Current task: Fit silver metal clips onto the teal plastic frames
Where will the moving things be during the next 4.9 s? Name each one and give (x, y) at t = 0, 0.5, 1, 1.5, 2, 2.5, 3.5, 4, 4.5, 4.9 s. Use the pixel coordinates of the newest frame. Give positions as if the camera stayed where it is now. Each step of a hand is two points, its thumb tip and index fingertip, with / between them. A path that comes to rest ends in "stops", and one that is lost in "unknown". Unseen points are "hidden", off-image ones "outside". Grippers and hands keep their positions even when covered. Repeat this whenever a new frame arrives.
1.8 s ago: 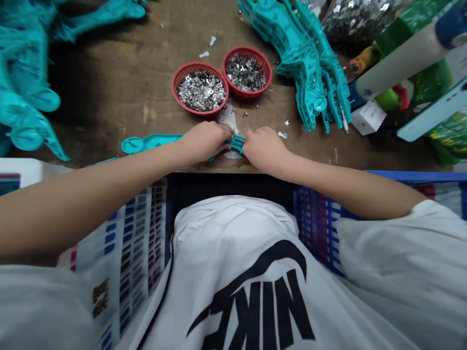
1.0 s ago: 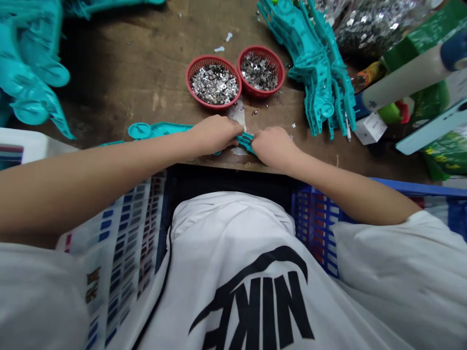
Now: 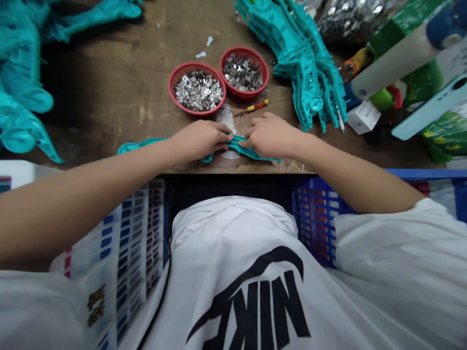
teal plastic frame: (215, 146) (212, 143) (206, 141) (133, 16) (176, 49) stops
teal plastic frame: hidden hidden hidden hidden hidden hidden (176, 92) (229, 133) (225, 145) (222, 142)
left hand: (225, 146)/(229, 148) (227, 145)/(228, 149) (205, 164)/(227, 131) (158, 71)/outside unknown
right hand: (248, 144)/(245, 148) (244, 144)/(240, 145) (246, 148)/(236, 130) (271, 88)/(254, 54) (267, 99)/(251, 98) unknown

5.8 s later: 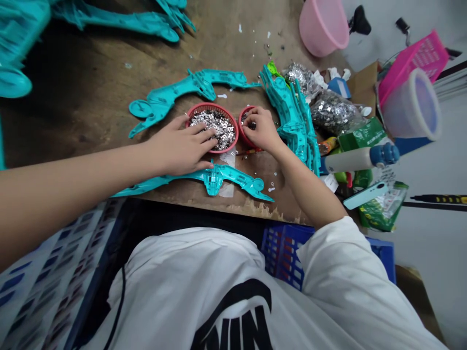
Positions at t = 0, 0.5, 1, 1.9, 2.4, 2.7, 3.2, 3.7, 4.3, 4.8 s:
left hand: (211, 161)/(218, 143) (213, 161)/(217, 141) (215, 159)/(219, 148) (211, 155)/(215, 144) (211, 139)/(210, 143) (219, 139)/(211, 137) (221, 140)/(216, 135) (228, 166)/(227, 164) (230, 172)/(227, 168) (232, 166)/(225, 159)
right hand: (244, 126)/(242, 128) (245, 128)/(241, 129) (268, 130)/(267, 130) (278, 131)/(280, 129) (256, 171)/(258, 166) (252, 176)/(250, 168) (241, 184)/(246, 183) (243, 176)/(240, 176) stops

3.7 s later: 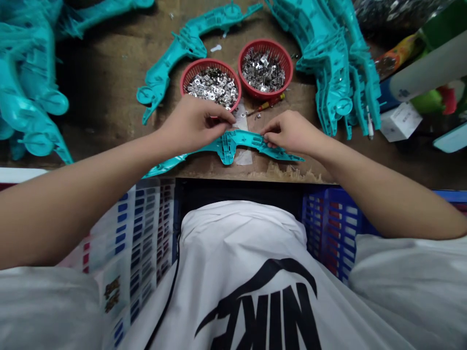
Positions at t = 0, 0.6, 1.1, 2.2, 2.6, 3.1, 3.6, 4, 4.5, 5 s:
small red and yellow screwdriver: (265, 105) (265, 105) (265, 105) (265, 105) (265, 105) (265, 105) (265, 105) (265, 105) (266, 117) (257, 135)
left hand: (232, 126)/(235, 127) (237, 133)/(235, 132) (236, 125)/(230, 121) (233, 168)/(247, 150) (233, 168)/(246, 162) (233, 168)/(248, 164) (233, 166)/(247, 164) (232, 163)/(245, 162) (229, 150)/(227, 151) (224, 144)/(223, 140)
right hand: (262, 140)/(259, 140) (257, 140)/(259, 142) (257, 141)/(259, 142) (256, 138)/(248, 139) (252, 143)/(249, 144) (251, 150)/(249, 152) (252, 150)/(248, 156) (250, 142)/(243, 141) (264, 110)/(261, 116) (249, 138)/(249, 136)

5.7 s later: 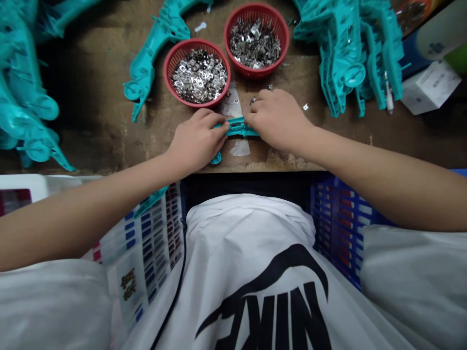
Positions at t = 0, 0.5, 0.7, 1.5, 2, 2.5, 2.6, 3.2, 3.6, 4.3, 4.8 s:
teal plastic frame: (217, 135) (216, 135) (216, 134) (215, 134) (214, 136) (215, 134) (215, 133) (215, 137) (212, 139) (131, 47) (132, 16)
small red and yellow screwdriver: hidden hidden hidden (259, 97) (243, 112) (248, 109) (251, 91) (283, 73) stops
left hand: (224, 134)/(229, 134) (227, 134)/(230, 133) (227, 134)/(234, 128) (227, 133)/(235, 124) (226, 133)/(230, 132) (224, 133)/(229, 127) (224, 133)/(232, 124) (221, 153)/(228, 130) (199, 161)/(209, 124) unknown
right hand: (253, 119)/(251, 125) (250, 120)/(248, 127) (255, 117)/(252, 123) (255, 98)/(246, 93) (243, 103)/(230, 95) (245, 102)/(233, 95) (248, 97)/(237, 92) (248, 136)/(241, 128) (243, 132)/(240, 127) (226, 103)/(227, 93) (247, 16)/(224, 7)

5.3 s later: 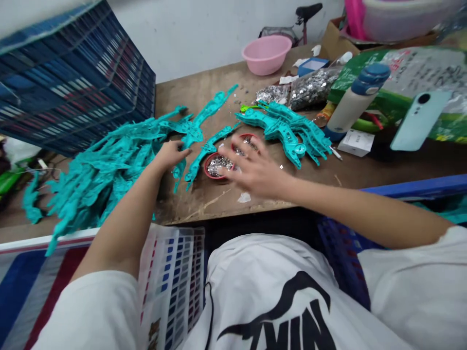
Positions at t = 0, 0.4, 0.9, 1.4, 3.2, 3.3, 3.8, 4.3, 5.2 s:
teal plastic frame: hidden hidden hidden (150, 129) (247, 191) (247, 191) (240, 194) (242, 194) (232, 192)
right hand: (234, 176)/(217, 168) (251, 205)/(240, 200) (264, 204)/(253, 201) (267, 194)/(258, 194) (266, 190)/(260, 186) (265, 183)/(260, 176) (249, 139)/(250, 140) (250, 129)/(250, 130) (258, 172)/(253, 176)

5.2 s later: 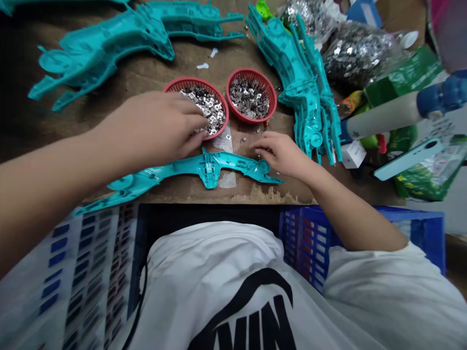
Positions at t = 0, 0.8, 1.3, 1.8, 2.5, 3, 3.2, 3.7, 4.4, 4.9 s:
silver metal clip: hidden hidden hidden hidden hidden hidden hidden hidden (193, 107) (234, 171)
right hand: (256, 149)/(244, 150) (252, 161)/(242, 161) (253, 160)/(242, 160) (253, 159)/(242, 160) (254, 160)/(241, 160) (253, 159)/(241, 159) (253, 160)/(241, 160) (253, 161)/(242, 161) (251, 161)/(242, 160) (248, 162)/(242, 159)

